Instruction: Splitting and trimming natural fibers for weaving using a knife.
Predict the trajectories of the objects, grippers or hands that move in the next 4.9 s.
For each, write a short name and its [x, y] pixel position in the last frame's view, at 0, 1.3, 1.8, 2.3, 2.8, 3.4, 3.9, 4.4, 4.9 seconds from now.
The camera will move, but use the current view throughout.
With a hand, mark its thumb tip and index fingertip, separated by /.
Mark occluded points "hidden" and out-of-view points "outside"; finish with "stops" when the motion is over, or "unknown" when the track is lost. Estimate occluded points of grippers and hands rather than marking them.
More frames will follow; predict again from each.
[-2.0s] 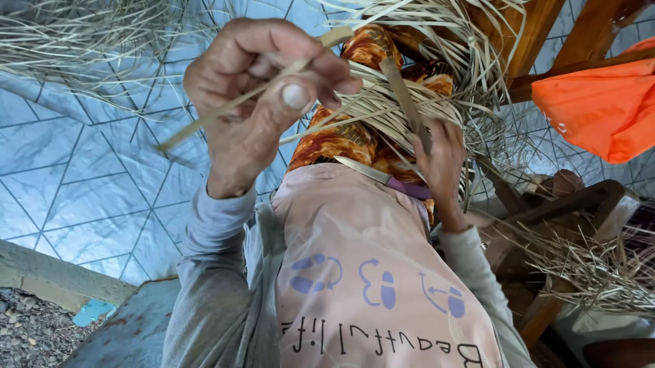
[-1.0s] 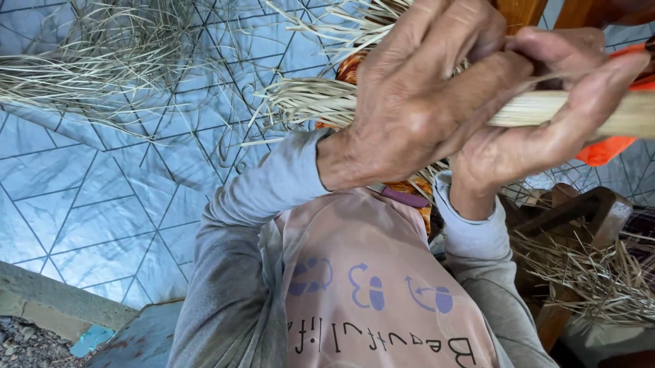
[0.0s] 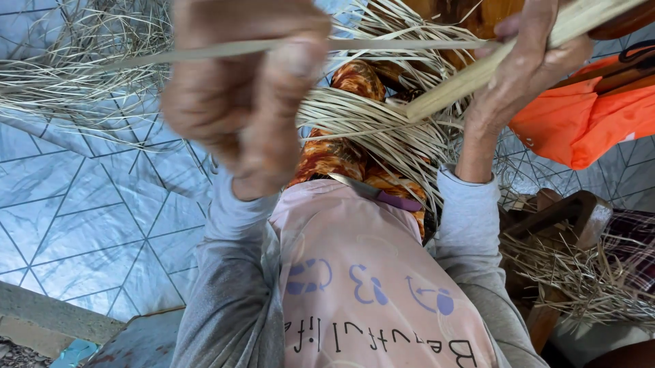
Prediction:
flat bamboo stick: [517, 56] hidden hidden [568, 210] [467, 133] [368, 143] [405, 141] [491, 109] [520, 127]
long pale fiber strip: [368, 45] [372, 134] [395, 181] [377, 133] [354, 165] [336, 146] [466, 137] [437, 199] [351, 175]
left hand: [327, 29]/[323, 37] [153, 65]/[159, 76] [198, 135]/[201, 143] [275, 132]/[273, 120] [294, 147]/[293, 151] [333, 160]/[335, 159] [383, 174]/[375, 180] [418, 224]/[400, 229] [259, 226]/[268, 225]

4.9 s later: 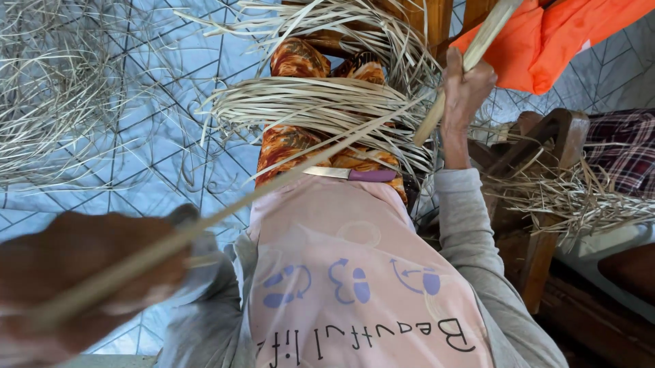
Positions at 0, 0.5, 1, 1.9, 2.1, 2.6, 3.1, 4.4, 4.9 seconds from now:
flat bamboo stick: [468, 63] [596, 115] [431, 140] [518, 81] [548, 100] [575, 117] [418, 111] [437, 89] [413, 77]
long pale fiber strip: [287, 176] [355, 72] [385, 144] [324, 113] [324, 113] [391, 110] [384, 141] [303, 99] [381, 100]
left hand: [110, 315]/[106, 320] [125, 100]/[142, 112] [388, 132]/[388, 143] [175, 137]/[157, 156] [86, 126]/[66, 146] [332, 152]/[335, 147] [392, 151]/[373, 167] [179, 116]/[186, 115] [385, 110]/[391, 111]
right hand: [455, 47]/[451, 70] [575, 106]/[584, 126] [395, 108]/[389, 118] [503, 63]/[490, 75] [536, 78]/[524, 90] [546, 104]/[540, 99] [385, 115]/[391, 135] [427, 75]/[433, 98] [394, 72]/[406, 107]

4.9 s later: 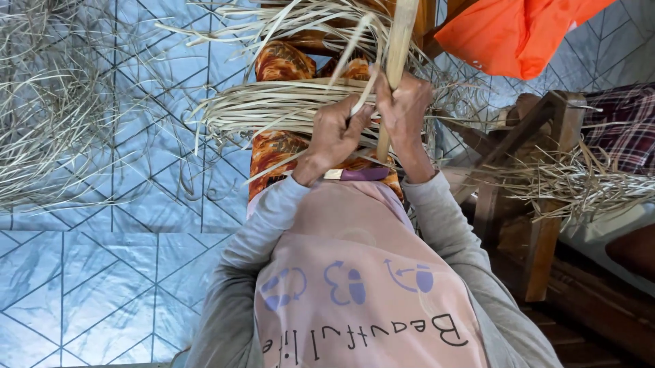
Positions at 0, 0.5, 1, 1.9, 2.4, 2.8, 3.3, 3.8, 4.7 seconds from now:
flat bamboo stick: [394, 72] [419, 66] [438, 77] [354, 127] [376, 82] [459, 43] [397, 73] [407, 42] [379, 60]
long pale fiber strip: [362, 97] [318, 83] [255, 136] [304, 87] [322, 87] [321, 179] [331, 194] [329, 94] [297, 169]
left hand: [366, 108]/[373, 108] [319, 125]/[325, 146] [157, 160]/[176, 169] [317, 118]/[319, 127] [332, 110]/[336, 126] [295, 125]/[293, 146] [334, 95]/[344, 104] [343, 110]/[343, 129] [361, 100]/[355, 110]
right hand: [374, 68]/[390, 102] [402, 51]/[409, 80] [427, 66]/[434, 83] [311, 109]/[318, 115] [353, 79]/[358, 95] [432, 29]/[425, 62] [369, 66]/[373, 81] [383, 29]/[382, 55] [352, 66]/[352, 79]

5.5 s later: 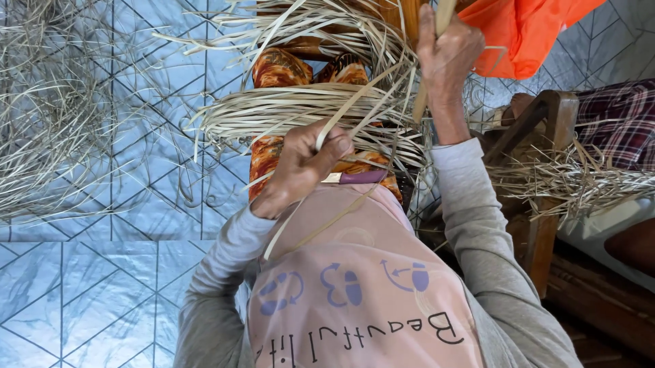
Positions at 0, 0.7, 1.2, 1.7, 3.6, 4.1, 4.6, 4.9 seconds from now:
flat bamboo stick: [436, 41] [446, 56] [492, 140] [434, 143] [443, 60] [441, 64] [426, 70] [361, 89]
long pale fiber strip: [343, 110] [285, 138] [287, 152] [326, 113] [185, 193] [167, 222] [205, 114] [207, 112]
left hand: [347, 139]/[347, 155] [203, 180]/[217, 182] [133, 168]/[129, 172] [353, 124]/[361, 132] [43, 305]/[15, 295] unknown
right hand: [423, 11]/[431, 46] [435, 39]/[445, 64] [484, 124]/[489, 142] [396, 124]/[401, 106] [433, 42]/[437, 71] [432, 53]/[441, 73] [410, 53]/[414, 84] [341, 82]/[333, 97]

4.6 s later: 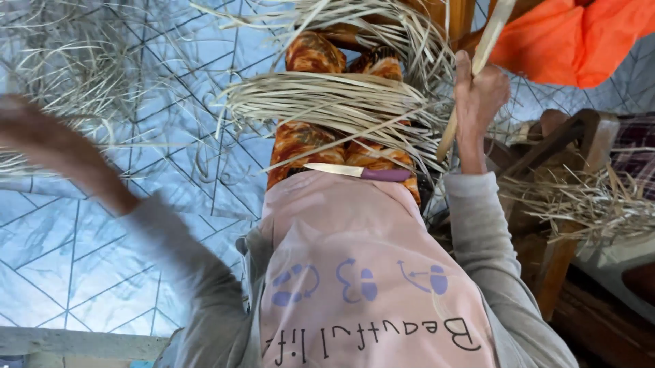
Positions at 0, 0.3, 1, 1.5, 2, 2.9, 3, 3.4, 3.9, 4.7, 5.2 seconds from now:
flat bamboo stick: [475, 72] [401, 91] [385, 60] [403, 24] [479, 37] [394, 62] [405, 51] [469, 42] [456, 33] [402, 44] [392, 63]
long pale fiber strip: [246, 90] [253, 89] [303, 87] [334, 96] [372, 101] [373, 114] [378, 110] [383, 84] [352, 65] [342, 83] [314, 78]
left hand: [7, 100]/[21, 83] [223, 77]/[225, 75] [342, 95]/[352, 88] [343, 122]/[359, 140] [350, 149]/[359, 159] [362, 142]/[359, 165] [361, 145]/[361, 166] [319, 134]/[336, 150] [276, 85]/[293, 77] [308, 97]/[317, 99] [324, 80]/[321, 76]
right hand: [463, 52]/[459, 85] [395, 73]/[381, 88] [363, 50]/[367, 77] outside/[400, 29] outside/[484, 2] [377, 51]/[385, 66] [389, 39]/[396, 56] outside/[457, 20] [440, 20]/[454, 50] [393, 16]/[395, 42] [372, 51]/[367, 56]

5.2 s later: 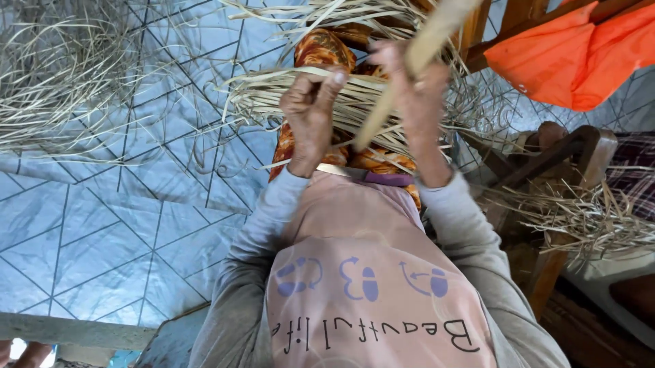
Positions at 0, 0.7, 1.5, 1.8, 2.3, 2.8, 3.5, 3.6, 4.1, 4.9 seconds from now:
flat bamboo stick: [414, 63] [383, 55] [465, 44] [465, 44] [367, 71] [362, 66] [347, 120] stops
purple-handled knife: [364, 176] [364, 176] [364, 176] [364, 176] [364, 176] [364, 176] [350, 173] [355, 174] [399, 177] [397, 119]
long pale fiber strip: [327, 74] [317, 79] [251, 89] [247, 93] [359, 84] [355, 107] [239, 121] [312, 91] [341, 122] [379, 137]
left hand: [339, 76]/[336, 72] [284, 86]/[286, 91] [11, 127]/[29, 131] [16, 131]/[33, 136] [358, 98]/[359, 102] [343, 120]/[337, 137] [287, 108]/[296, 99] [299, 112]/[314, 104] [339, 129]/[346, 122] [381, 146]/[385, 125]
right hand: [388, 50]/[381, 54] [374, 20]/[373, 42] [461, 14]/[460, 36] [459, 20]/[465, 49] [358, 54]/[383, 86] [355, 49]/[369, 75] [355, 167]/[363, 156] [360, 180]/[365, 166] [386, 176]/[384, 160] [400, 158]/[393, 117]

